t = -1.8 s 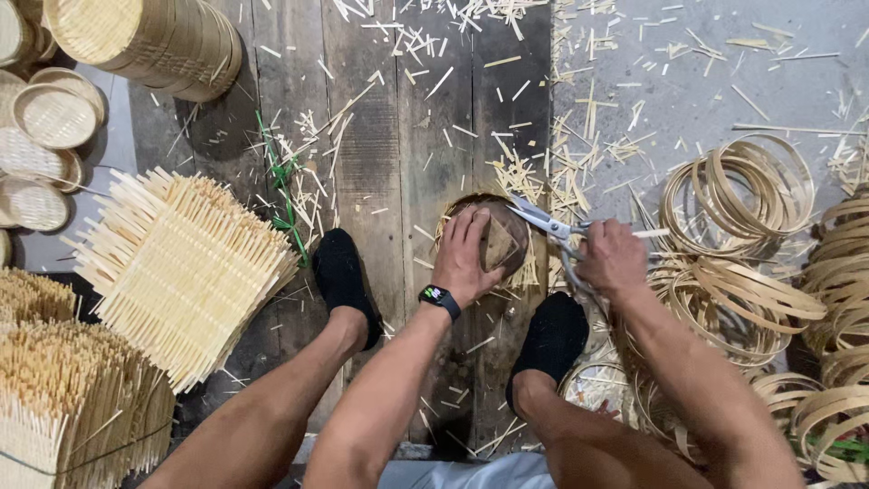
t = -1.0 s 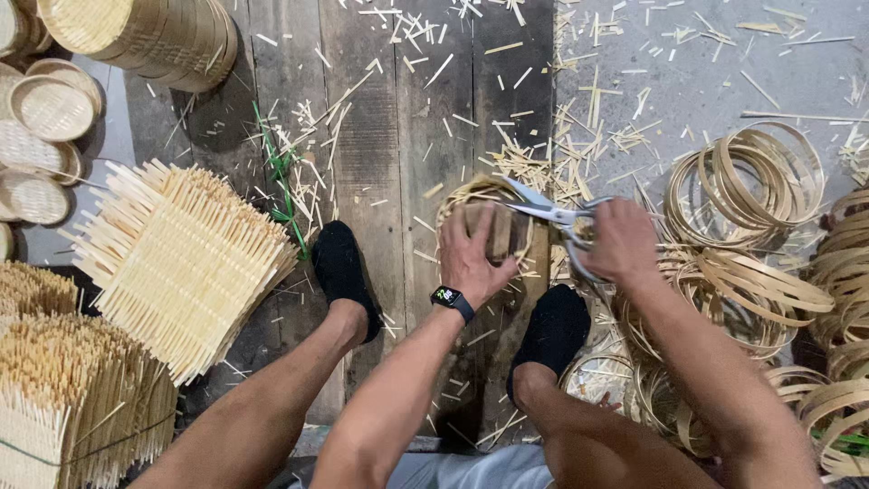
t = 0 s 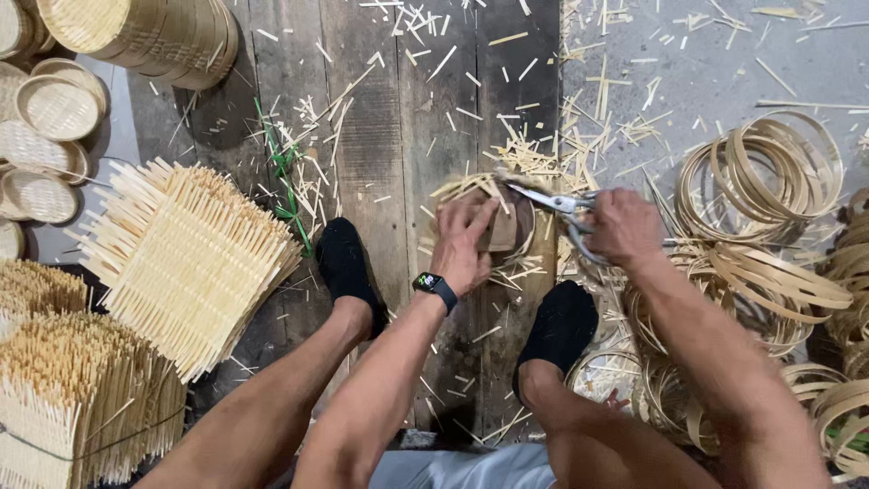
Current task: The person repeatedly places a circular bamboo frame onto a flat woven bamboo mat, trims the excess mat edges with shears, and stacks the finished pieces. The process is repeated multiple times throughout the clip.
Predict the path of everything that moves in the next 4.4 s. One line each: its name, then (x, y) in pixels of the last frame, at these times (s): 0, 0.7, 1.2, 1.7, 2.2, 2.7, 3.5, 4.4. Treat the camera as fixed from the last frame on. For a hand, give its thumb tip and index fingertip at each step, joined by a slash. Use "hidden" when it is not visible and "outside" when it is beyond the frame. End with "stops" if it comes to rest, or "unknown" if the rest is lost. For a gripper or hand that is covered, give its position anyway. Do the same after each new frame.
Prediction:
metal shears: (568, 206) (563, 204) (570, 211) (582, 212) (610, 192) (627, 205) stops
round wooden mold with block handle: (494, 223) (500, 222) (496, 223) (499, 224) (508, 229) (519, 241) (524, 236) (541, 246)
round woven bamboo tray: (489, 220) (498, 219) (495, 221) (497, 224) (505, 229) (521, 240) (526, 238) (528, 226)
left hand: (479, 256)/(499, 197) (505, 255)/(495, 191) (513, 264)/(511, 197) (497, 258)/(503, 195) (500, 268)/(526, 207) (502, 205)/(496, 195) (478, 243)/(487, 243) (511, 244)/(505, 216)
right hand: (577, 217)/(606, 212) (571, 224)/(606, 207) (587, 214)/(604, 203) (591, 221)/(613, 213) (604, 208)/(624, 215) (560, 230)/(568, 225) (558, 260)/(551, 265) (520, 270)/(552, 243)

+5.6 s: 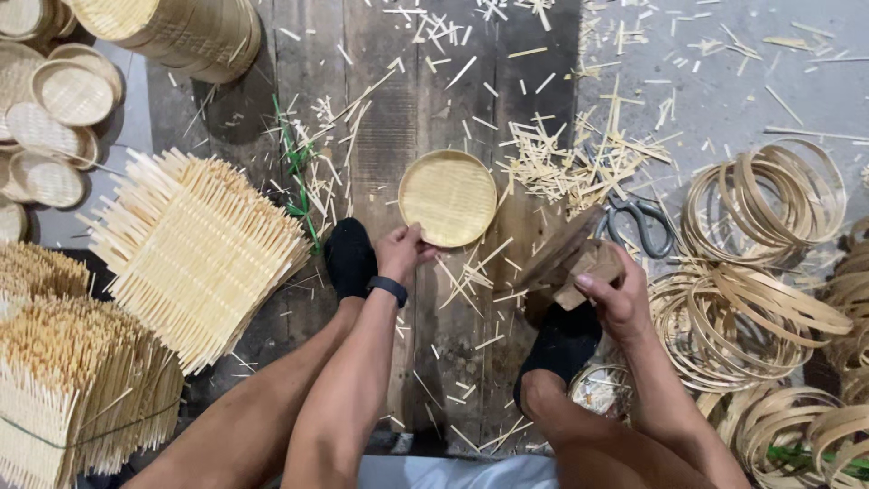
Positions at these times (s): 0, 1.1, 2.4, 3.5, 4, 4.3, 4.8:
round wooden mold with block handle: (573, 261) (618, 301) (494, 226) hidden hidden hidden hidden
round woven bamboo tray: (448, 198) outside outside stops
woven bamboo mat: hidden (226, 254) (226, 254) (439, 214) (494, 229) (504, 231) (515, 237)
left hand: (416, 222)/(419, 224) (140, 27)/(142, 22) (460, 208)/(461, 204) (460, 280)/(464, 270) (447, 233)/(440, 221) (451, 236)/(446, 228) (408, 213)/(396, 200)
right hand: (587, 282)/(587, 245) (624, 311)/(631, 280) (539, 215)/(513, 203) (573, 233)/(540, 232) (546, 238)/(552, 224) (555, 241)/(565, 231) outside

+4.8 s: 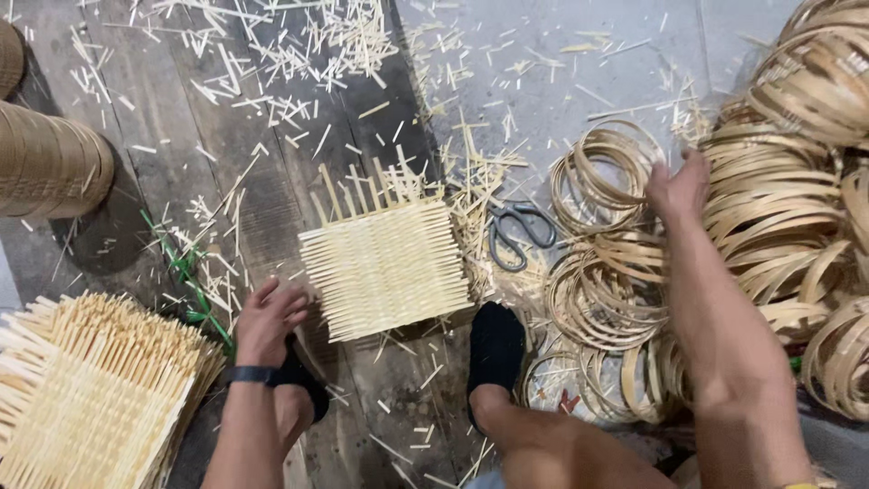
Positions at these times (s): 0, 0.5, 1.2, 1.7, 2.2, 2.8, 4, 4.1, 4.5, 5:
circular bamboo frame: (618, 163) (619, 217) (484, 373) (453, 414) (380, 257) (394, 309) (392, 263) (393, 261) stops
left hand: (293, 291)/(279, 282) (258, 308)/(253, 300) (417, 337)/(437, 323) (337, 296)/(402, 355) (261, 274)/(302, 295) (295, 268)/(295, 298) (340, 279)/(329, 276) (341, 280)/(331, 276) (341, 279)/(332, 274) (368, 226)/(366, 216)
right hand: (656, 171)/(676, 153) (680, 223)/(692, 214) (472, 396)/(470, 366) (389, 376)/(394, 357) (459, 246)/(425, 252) (422, 269)/(412, 280) (429, 249)/(431, 240) (430, 250)/(432, 239) (430, 250)/(432, 242) (371, 329)/(359, 266)

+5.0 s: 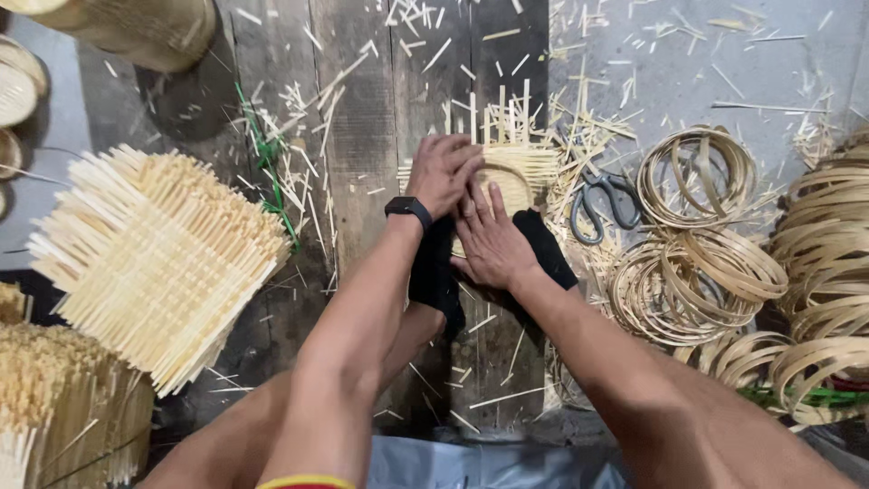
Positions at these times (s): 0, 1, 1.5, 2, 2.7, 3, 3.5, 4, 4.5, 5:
metal shears: (599, 197) (599, 197) (599, 197) (591, 214) (547, 211) (544, 204) (548, 201) (550, 202) (537, 201) (535, 201)
round wooden mold with block handle: hidden hidden (461, 225) (476, 209) (482, 215) (488, 218) (479, 217) (486, 217) stops
woven bamboo mat: (482, 190) (476, 209) (474, 236) (487, 212) (490, 215) (495, 216) (489, 213) (495, 212) stops
left hand: (475, 161)/(474, 151) (473, 172)/(465, 155) (447, 278)/(461, 268) (496, 246)/(462, 182) (497, 246)/(465, 185) (493, 254)/(483, 184) (504, 248)/(468, 187) (497, 250)/(476, 187) (481, 264)/(503, 195) (490, 248)/(481, 182)
right hand: (450, 262)/(455, 198) (538, 128)/(523, 135) (589, 246)/(604, 219) (577, 255)/(583, 241) (561, 224)/(577, 214) (558, 221)/(578, 211) (553, 218)/(575, 205) (561, 218)/(582, 206) (555, 224)/(576, 201) (557, 223)/(576, 209)

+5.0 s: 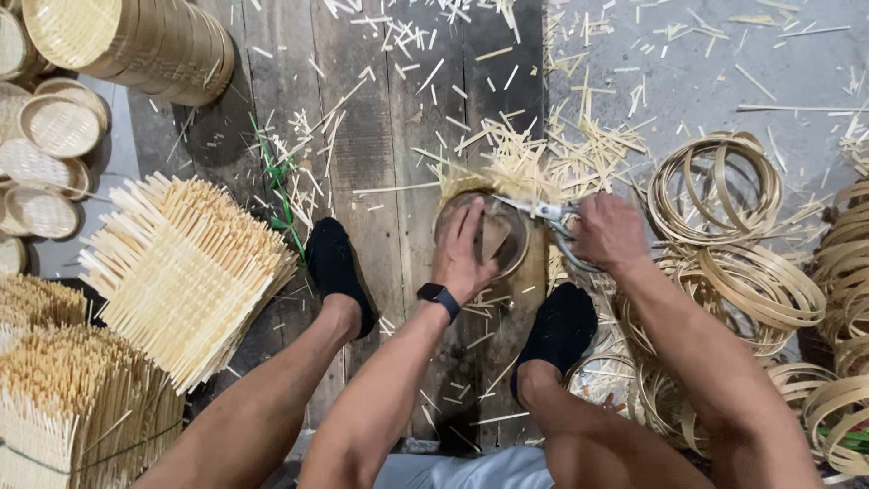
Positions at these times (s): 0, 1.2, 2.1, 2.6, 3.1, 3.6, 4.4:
metal shears: (549, 212) (559, 215) (612, 216) stops
round wooden mold with block handle: (486, 234) (494, 234) (507, 255) (504, 254) (502, 250) (499, 245) (564, 255)
woven bamboo mat: (483, 231) (493, 234) (509, 254) (506, 257) (503, 252) (499, 247) (447, 233)
circular bamboo frame: hidden hidden (509, 254) (506, 257) (503, 252) (499, 247) (447, 233)
left hand: (493, 263)/(479, 197) (492, 274)/(519, 229) (499, 210)/(495, 201) (468, 214)/(462, 214) (465, 252)/(464, 251) (469, 263)/(470, 265) (412, 210)/(411, 209)
right hand: (574, 235)/(596, 220) (578, 230)/(599, 212) (565, 244)/(571, 231) (548, 253)/(555, 262) (542, 266)/(545, 269) (532, 269)/(545, 261) (587, 262)/(567, 246)

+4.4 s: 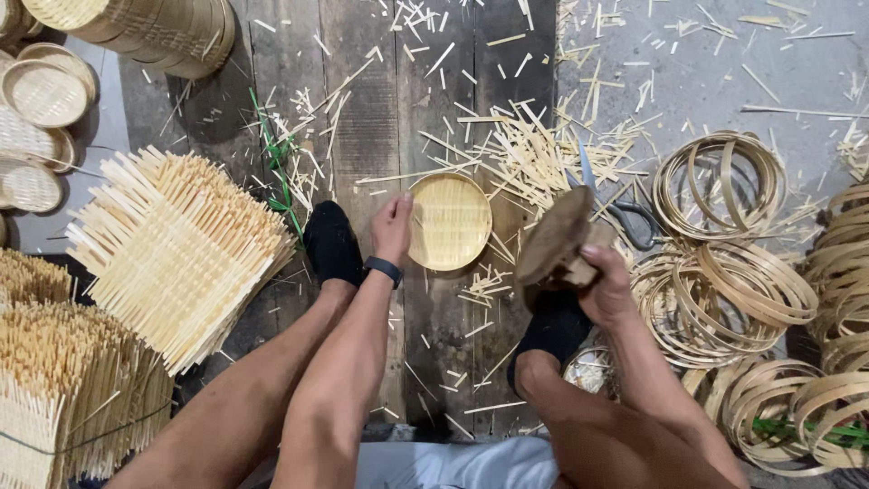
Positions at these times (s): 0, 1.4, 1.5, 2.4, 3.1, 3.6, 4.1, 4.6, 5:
round wooden mold with block handle: (563, 244) (569, 294) (562, 290) (521, 238) hidden hidden hidden hidden hidden
woven bamboo mat: (447, 220) outside outside outside outside outside hidden hidden hidden
circular bamboo frame: (447, 220) outside outside outside outside outside hidden hidden hidden
woven bamboo mat: (174, 262) (174, 262) (174, 262) (169, 273) (477, 222) (501, 221) (519, 214) (548, 236) (548, 236)
circular bamboo frame: (720, 187) (720, 187) (720, 187) (720, 187) (720, 187) (720, 187) (720, 187) (810, 196) (615, 322)
left hand: (411, 196)/(409, 195) (87, 49)/(91, 17) (91, 47)/(95, 19) (209, 313)/(197, 278) (473, 293)/(492, 271) (452, 232)/(420, 207) (458, 216)/(442, 196) (431, 190)/(404, 169) (595, 256)/(599, 256)
right hand: (587, 252)/(566, 237) (590, 295)/(572, 276) (585, 293)/(566, 274) (550, 268)/(559, 245) (558, 218)/(556, 227) (540, 226)/(546, 212) (806, 185)/(848, 185) outside (674, 282)/(693, 269)

